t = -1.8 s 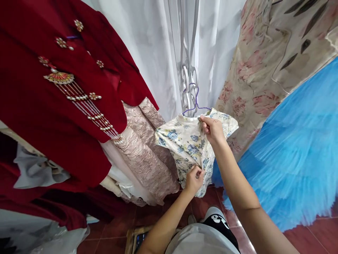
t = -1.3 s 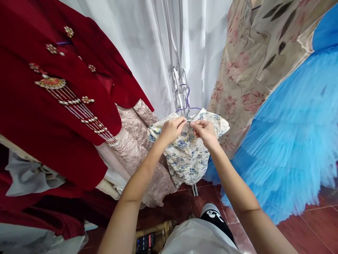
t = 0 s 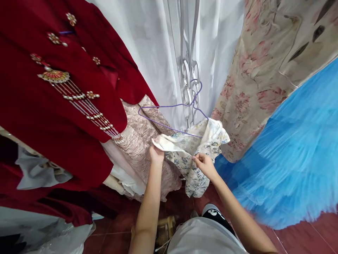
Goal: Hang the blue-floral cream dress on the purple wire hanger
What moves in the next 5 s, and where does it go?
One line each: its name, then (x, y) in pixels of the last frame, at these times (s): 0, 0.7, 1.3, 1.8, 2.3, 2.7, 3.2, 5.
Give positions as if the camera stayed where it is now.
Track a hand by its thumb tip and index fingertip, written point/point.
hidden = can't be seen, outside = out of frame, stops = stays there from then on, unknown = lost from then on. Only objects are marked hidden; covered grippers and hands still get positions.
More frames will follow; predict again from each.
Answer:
blue-floral cream dress: (198, 152) (211, 193) (227, 166) (220, 154) (210, 147) (198, 136) (195, 143) (194, 149)
left hand: (154, 137)/(157, 140) (202, 189)/(200, 189) (201, 195)/(203, 192) (206, 197)/(203, 193) (155, 153)/(159, 150) (152, 110)/(154, 108) (168, 117)/(170, 116) unknown
right hand: (192, 158)/(195, 163) (215, 172)/(216, 174) (236, 134)/(231, 135) (219, 125)/(216, 123) (222, 119)/(226, 120) (221, 118)/(228, 121) (232, 128)/(236, 135) (215, 168)/(212, 168)

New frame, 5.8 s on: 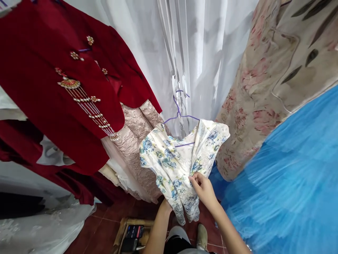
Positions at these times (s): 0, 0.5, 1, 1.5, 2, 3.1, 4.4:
blue-floral cream dress: (182, 162) (187, 158) (181, 156) (180, 151) (183, 155) (188, 158) (188, 196)
left hand: (173, 182)/(178, 178) (178, 183)/(176, 180) (183, 184)/(183, 188) (187, 182)/(185, 186) (177, 131)/(180, 124) (144, 153)/(146, 155) unknown
right hand: (189, 177)/(193, 184) (185, 180)/(189, 190) (177, 154)/(179, 164) (178, 121)/(180, 130) (182, 128)/(183, 134) (178, 166)/(182, 174) (192, 186)/(194, 189)

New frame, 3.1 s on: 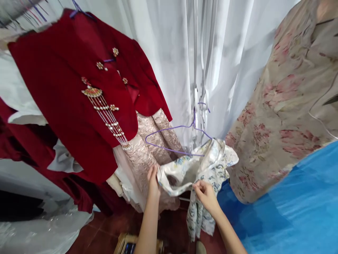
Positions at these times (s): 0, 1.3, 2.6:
blue-floral cream dress: (203, 175) (208, 224) (198, 164)
right hand: (192, 184)/(196, 193) (212, 212)/(213, 216) (222, 146)/(224, 147)

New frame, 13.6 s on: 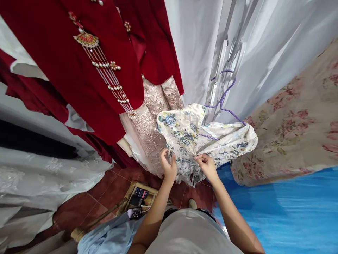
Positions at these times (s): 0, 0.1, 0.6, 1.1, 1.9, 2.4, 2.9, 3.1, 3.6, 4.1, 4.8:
blue-floral cream dress: (198, 141) (198, 142) (205, 144) (204, 145) (213, 149) (217, 138) (198, 142) (195, 148) (195, 180) (224, 183) (196, 150)
left hand: (175, 156)/(171, 151) (185, 161)/(183, 155) (199, 167)/(199, 163) (204, 171)/(201, 175) (212, 116)/(211, 121) (189, 97)/(189, 104) unknown
right hand: (195, 157)/(196, 162) (195, 160)/(196, 165) (196, 164)/(198, 172) (209, 127)/(210, 138) (215, 122)/(215, 131) (204, 139)/(212, 153) (186, 149)/(190, 157) (190, 156)/(192, 162) (193, 179)/(193, 178) (253, 169)/(251, 170) (219, 143)/(219, 148)

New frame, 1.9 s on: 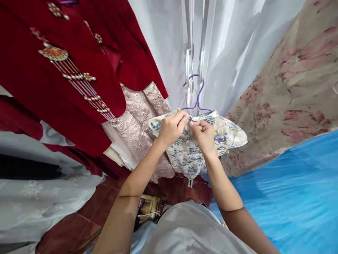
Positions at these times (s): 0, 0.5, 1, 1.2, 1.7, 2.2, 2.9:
blue-floral cream dress: (193, 147) (195, 136) (182, 141) (181, 148) (181, 179) (207, 177) (180, 150)
left hand: (188, 117)/(189, 121) (163, 101)/(166, 107) unknown
right hand: (191, 122)/(193, 130) (185, 139)/(194, 150) (172, 150)/(177, 157) (178, 156)/(181, 162) (180, 178)/(181, 177) (231, 160)/(230, 162) (201, 141)/(203, 145)

